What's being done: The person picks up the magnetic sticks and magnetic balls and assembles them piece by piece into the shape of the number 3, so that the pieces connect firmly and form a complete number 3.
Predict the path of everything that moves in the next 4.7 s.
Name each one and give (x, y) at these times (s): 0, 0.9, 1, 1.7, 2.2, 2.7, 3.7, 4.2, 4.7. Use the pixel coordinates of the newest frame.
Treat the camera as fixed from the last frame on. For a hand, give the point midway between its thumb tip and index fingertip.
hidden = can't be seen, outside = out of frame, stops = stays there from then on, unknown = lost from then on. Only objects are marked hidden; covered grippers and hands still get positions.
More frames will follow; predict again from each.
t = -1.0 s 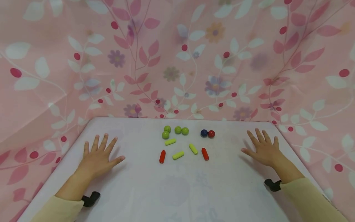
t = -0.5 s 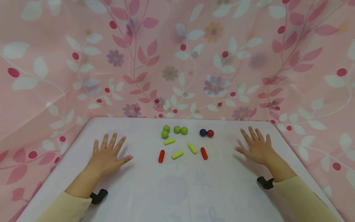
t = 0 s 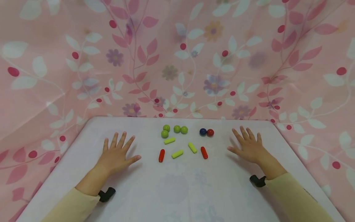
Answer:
left hand: (135, 147) (149, 147) (150, 148) (157, 151) (160, 154) (161, 155) (162, 156) (162, 156) (163, 160)

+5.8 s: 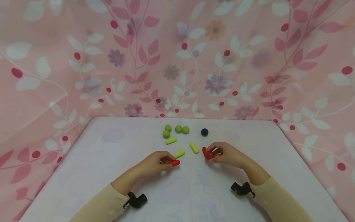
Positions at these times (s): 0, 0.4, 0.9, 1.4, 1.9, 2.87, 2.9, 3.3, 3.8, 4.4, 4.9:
red magnetic stick: (175, 163) (179, 164) (183, 167) (185, 169) (186, 171) stops
red magnetic ball: (209, 155) (204, 161) (197, 165) (196, 168) (195, 169) stops
left hand: (172, 165) (176, 167) (181, 169) (182, 171) (183, 172) (184, 173) (184, 173) (183, 173) (179, 164) (171, 144) (166, 133)
right hand: (208, 158) (202, 163) (196, 168) (194, 170) (193, 172) stops

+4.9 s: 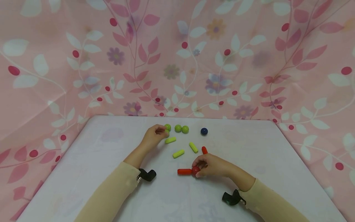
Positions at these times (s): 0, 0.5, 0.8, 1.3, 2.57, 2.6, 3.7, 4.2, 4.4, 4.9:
green magnetic ball: (166, 133) (166, 133) (166, 133) (166, 133) (163, 145) (163, 145) (171, 169) (173, 171) stops
left hand: (166, 132) (165, 131) (166, 132) (166, 133) (163, 146) (163, 147) (170, 170) (172, 172) stops

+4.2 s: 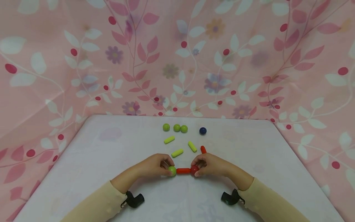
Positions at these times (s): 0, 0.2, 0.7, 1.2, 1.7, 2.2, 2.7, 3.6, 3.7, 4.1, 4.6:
right hand: (192, 173) (192, 172) (193, 173) (193, 172) (195, 171) (201, 161) (205, 152) (201, 151) (201, 151) (202, 152) (202, 154)

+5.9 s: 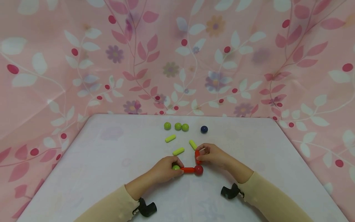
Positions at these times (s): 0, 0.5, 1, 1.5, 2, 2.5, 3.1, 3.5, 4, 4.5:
dark blue magnetic ball: (204, 129) (204, 129) (204, 129) (204, 129) (204, 129) (204, 129) (203, 130) (204, 132) (203, 136) (202, 141)
right hand: (196, 156) (196, 157) (199, 154) (205, 142) (207, 132) (205, 127) (201, 128) (202, 130) (201, 134) (201, 140)

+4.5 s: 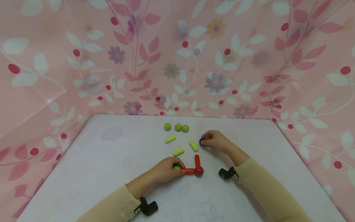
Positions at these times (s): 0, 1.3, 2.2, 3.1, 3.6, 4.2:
dark blue magnetic ball: (202, 142) (200, 147) (197, 149) stops
right hand: (201, 141) (198, 147) (195, 148) stops

